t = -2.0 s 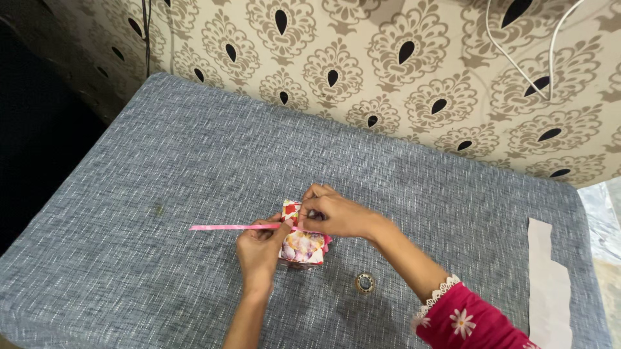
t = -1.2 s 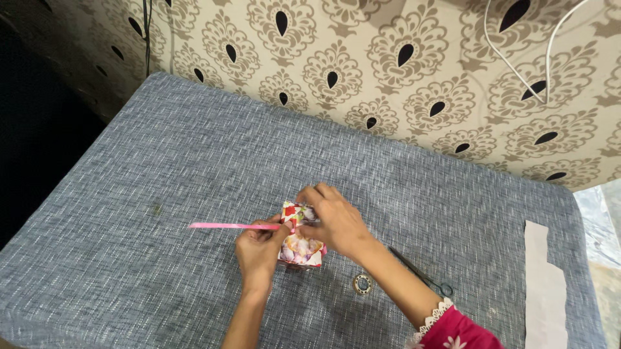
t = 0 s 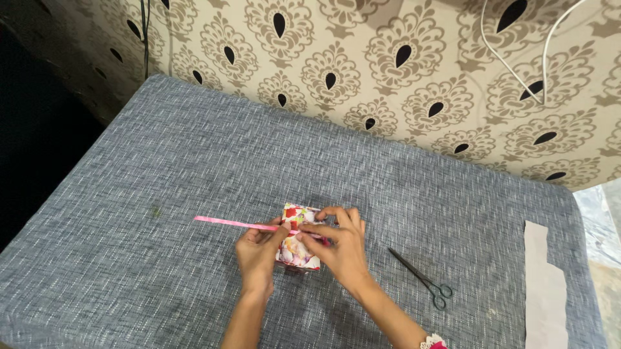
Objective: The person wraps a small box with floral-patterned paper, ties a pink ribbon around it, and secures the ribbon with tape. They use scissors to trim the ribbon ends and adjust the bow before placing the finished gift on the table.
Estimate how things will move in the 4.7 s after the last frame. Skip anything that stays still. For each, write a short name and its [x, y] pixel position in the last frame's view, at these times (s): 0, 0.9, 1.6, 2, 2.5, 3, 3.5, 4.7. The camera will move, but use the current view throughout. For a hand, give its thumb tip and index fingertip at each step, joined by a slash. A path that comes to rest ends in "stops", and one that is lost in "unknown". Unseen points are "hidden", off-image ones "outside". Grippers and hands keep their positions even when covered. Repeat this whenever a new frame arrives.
floral wrapped gift box: [300, 238] [292, 234] [327, 245] [340, 248] [344, 246] [368, 237] stops
pink ribbon: [262, 227] [272, 230] [314, 242] [331, 245] [342, 242] [449, 232] stops
small yellow tape roll: [362, 288] [362, 288] [362, 288] [362, 288] [362, 288] [382, 290] [395, 276] [396, 265]
left hand: [285, 226]/[280, 220] [266, 227]/[265, 229] [306, 241]/[302, 240] [316, 240]/[308, 242] [310, 240]/[297, 237] [313, 247]/[302, 236] [389, 269]/[392, 256] [385, 261]/[388, 246]
right hand: [301, 241]/[303, 226] [301, 279]/[331, 205] [344, 282]/[359, 218] [353, 286]/[369, 228] [360, 310]/[373, 268] [374, 304]/[381, 277] [388, 297]/[398, 261] [397, 281]/[406, 264]

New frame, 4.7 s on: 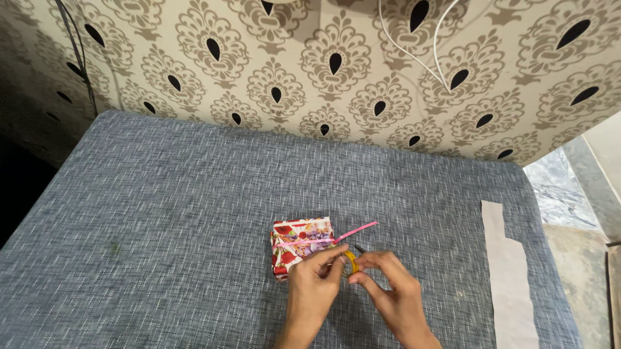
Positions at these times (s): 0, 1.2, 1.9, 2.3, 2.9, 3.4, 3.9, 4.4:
small yellow tape roll: [350, 263] [348, 253] [350, 260] [354, 254] [360, 253] [364, 244] stops
left hand: [342, 260]/[344, 245] [347, 248]/[346, 229] [344, 255]/[351, 241] [349, 247]/[353, 232] [349, 253]/[350, 237] [353, 246]/[352, 230] stops
right hand: [352, 279]/[360, 261] [358, 262]/[359, 248] [374, 257]/[378, 236] [389, 257]/[386, 230] [378, 258]/[362, 252] [376, 256]/[359, 255] [379, 259]/[360, 259] [378, 257]/[358, 260]

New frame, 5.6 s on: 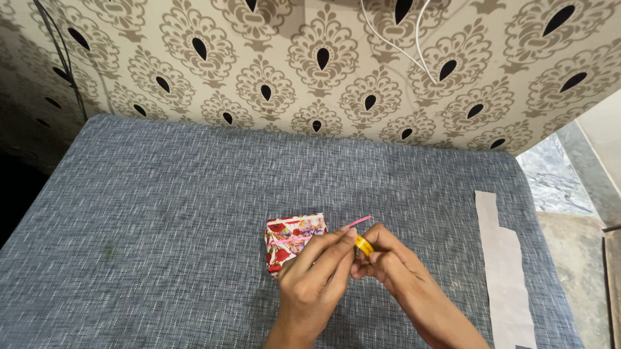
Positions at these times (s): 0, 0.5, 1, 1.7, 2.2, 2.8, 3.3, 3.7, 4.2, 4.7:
small yellow tape roll: [363, 246] [360, 234] [351, 227] [356, 231] [364, 241] [368, 250] [371, 259] [373, 267] hidden hidden
dark metal scissors: [366, 256] [366, 256] [366, 256] [366, 256] [366, 256] [366, 256] [366, 256] [366, 256] [396, 266] [418, 270]
left hand: [349, 247]/[351, 230] [346, 237]/[347, 222] [340, 224]/[341, 207] [350, 227]/[349, 211] [358, 241]/[359, 228] [362, 251]/[365, 257] [378, 242]/[376, 233] [378, 254]/[382, 246] [364, 261]/[369, 247] [357, 260]/[360, 248]
right hand: [377, 257]/[358, 259] [374, 237]/[354, 244] [369, 246]/[371, 222] [375, 240]/[371, 234] [386, 229]/[383, 231] [384, 234]/[386, 235] [384, 230]/[383, 224] [395, 253]/[396, 241] [410, 282]/[403, 260] [422, 305]/[429, 285]

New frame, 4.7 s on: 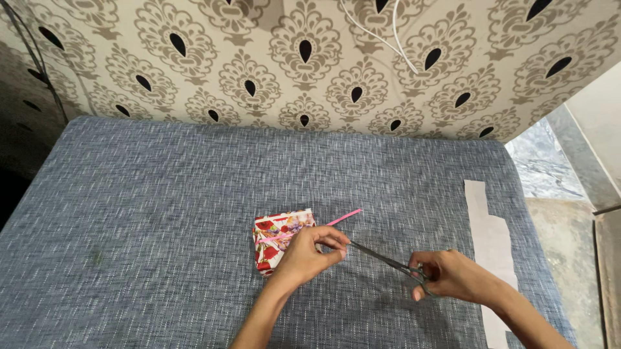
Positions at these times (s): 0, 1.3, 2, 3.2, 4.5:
dark metal scissors: [396, 265] [397, 268] [402, 235] [401, 240] [401, 240]
left hand: [343, 255]/[346, 244] [351, 257]/[356, 243] [362, 264]/[371, 230] [352, 253]/[358, 230] [323, 234]/[318, 222]
right hand: [409, 297]/[417, 277] [410, 303]/[428, 292] [406, 269]/[413, 243] [375, 267]/[386, 255] [364, 237]/[361, 231]

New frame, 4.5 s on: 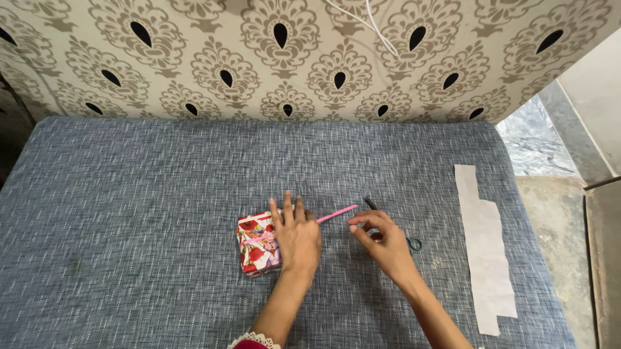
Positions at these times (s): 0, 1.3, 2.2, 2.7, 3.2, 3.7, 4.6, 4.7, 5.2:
pink ribbon: [328, 216] [247, 243] [249, 244] [230, 252] [228, 251] [230, 250] [237, 248] [239, 247] [242, 248]
left hand: [311, 228]/[306, 215] [269, 233]/[263, 236] [248, 239]/[243, 244] [243, 240]/[241, 244] stops
right hand: [352, 230]/[349, 224] [296, 234]/[289, 216] [294, 237]/[286, 225] [268, 237]/[256, 239] [253, 244]/[252, 239] [249, 243]/[250, 237] [247, 243]/[244, 220] [249, 239]/[250, 221] [247, 252]/[243, 224]

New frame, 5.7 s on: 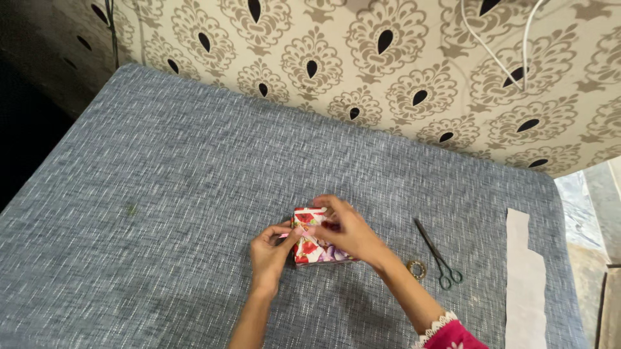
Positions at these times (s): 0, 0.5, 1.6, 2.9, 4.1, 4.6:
floral wrapped gift box: [321, 238] [334, 235] stops
pink ribbon: [307, 233] [330, 232] stops
small yellow tape roll: [415, 269] hidden [422, 267] [421, 262] [424, 234] [423, 230]
left hand: [299, 231]/[295, 232] [298, 218]/[292, 213] [418, 272]/[421, 257] [421, 256]/[426, 204] [418, 236]/[416, 217] [418, 226]/[417, 211]
right hand: [313, 231]/[317, 202] [386, 229]/[382, 221] [424, 281]/[431, 258] [428, 261]/[418, 252] [431, 249]/[433, 226] [432, 244]/[436, 228]

